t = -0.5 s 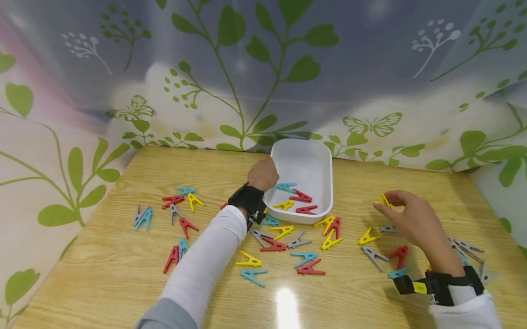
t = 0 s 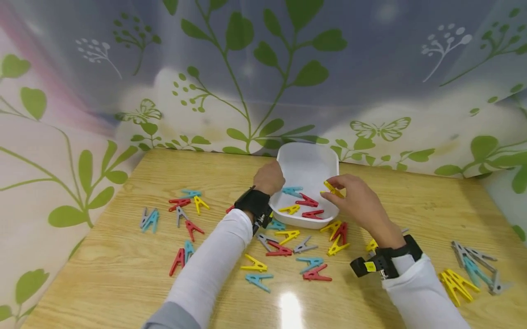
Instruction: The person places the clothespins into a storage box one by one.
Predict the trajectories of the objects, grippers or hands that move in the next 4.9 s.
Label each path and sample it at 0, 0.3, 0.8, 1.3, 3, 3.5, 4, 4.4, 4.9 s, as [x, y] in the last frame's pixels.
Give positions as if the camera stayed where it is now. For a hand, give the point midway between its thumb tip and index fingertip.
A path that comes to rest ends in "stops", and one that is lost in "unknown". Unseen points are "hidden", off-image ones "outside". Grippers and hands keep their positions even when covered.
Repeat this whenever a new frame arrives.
yellow clothespin: [333, 189] [319, 190] [313, 190] stops
gray clothespin: [499, 284] [499, 284] [499, 284] [499, 284] hidden hidden [489, 261] [380, 200] [318, 195]
right hand: [323, 189] [310, 190] [313, 191] [334, 191] unknown

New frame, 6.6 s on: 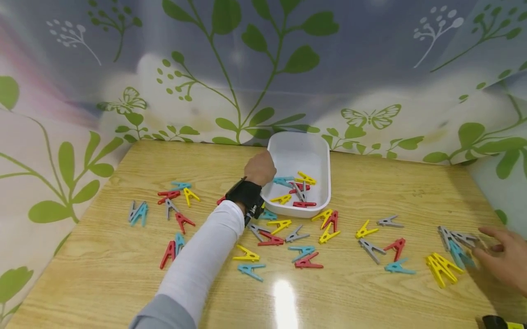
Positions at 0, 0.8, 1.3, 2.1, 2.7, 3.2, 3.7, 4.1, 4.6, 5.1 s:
gray clothespin: [464, 239] [463, 229] [383, 178] [287, 181] [276, 191] stops
gray clothespin: [445, 236] [445, 236] [445, 236] [445, 236] [445, 236] [445, 236] [445, 236] [448, 237] [443, 222] [380, 170]
right hand: [468, 231] [458, 228] [379, 183] [289, 184] [314, 177] [399, 189] [443, 230] [441, 240] [435, 224] [375, 175]

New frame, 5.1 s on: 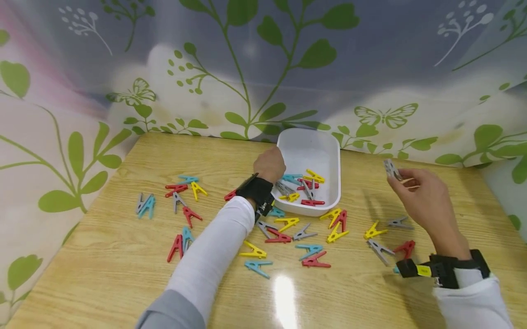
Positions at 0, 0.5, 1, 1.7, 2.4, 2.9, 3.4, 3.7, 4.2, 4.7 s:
gray clothespin: [393, 171] [327, 163] [304, 176] stops
blue clothespin: [469, 259] [469, 259] [469, 259] [469, 259] [469, 259] [471, 255] [448, 224] [436, 208] [341, 170] [302, 193]
right hand: [386, 176] [326, 168] [320, 170] [380, 181] [459, 232] [462, 259] unknown

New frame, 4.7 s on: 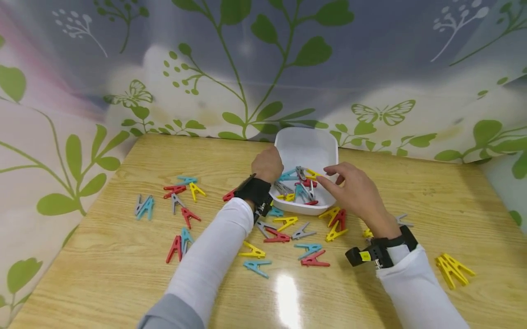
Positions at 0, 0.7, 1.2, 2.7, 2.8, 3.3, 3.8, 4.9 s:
yellow clothespin: [458, 265] [458, 265] [458, 265] [464, 259] [462, 249] [370, 184] [291, 184] [291, 184]
right hand: [318, 176] [381, 193] [442, 245] [456, 256] [453, 247] [370, 188] [320, 176] [434, 247]

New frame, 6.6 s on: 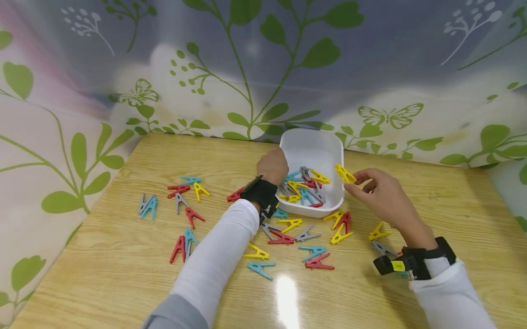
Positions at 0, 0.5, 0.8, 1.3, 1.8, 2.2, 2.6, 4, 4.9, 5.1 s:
yellow clothespin: [345, 175] [325, 196] stops
gray clothespin: [402, 225] [402, 225] [402, 225] [402, 225] [402, 225] [403, 223] [386, 196] [306, 168] stops
right hand: [346, 182] [343, 181] [358, 183] [393, 203] [401, 221] [402, 222] [385, 199] [375, 195] [392, 250] [390, 253]

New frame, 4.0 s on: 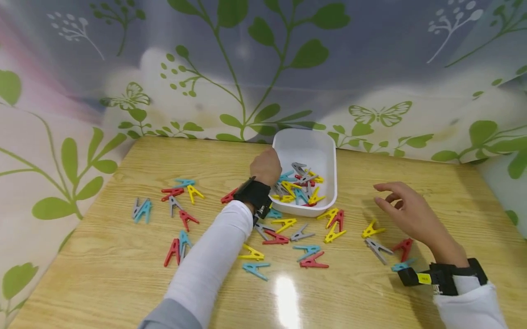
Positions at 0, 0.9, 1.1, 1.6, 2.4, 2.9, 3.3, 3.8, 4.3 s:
red clothespin: [403, 248] [402, 248] [402, 249] [401, 237] [318, 185] stops
yellow clothespin: [371, 230] [371, 230] [371, 230] [371, 230] [371, 230] [371, 230] [371, 230] [369, 230] [368, 218]
right hand: [368, 192] [386, 247] [384, 249] [383, 233] [323, 169] [346, 188] [366, 213] [368, 226] [368, 215]

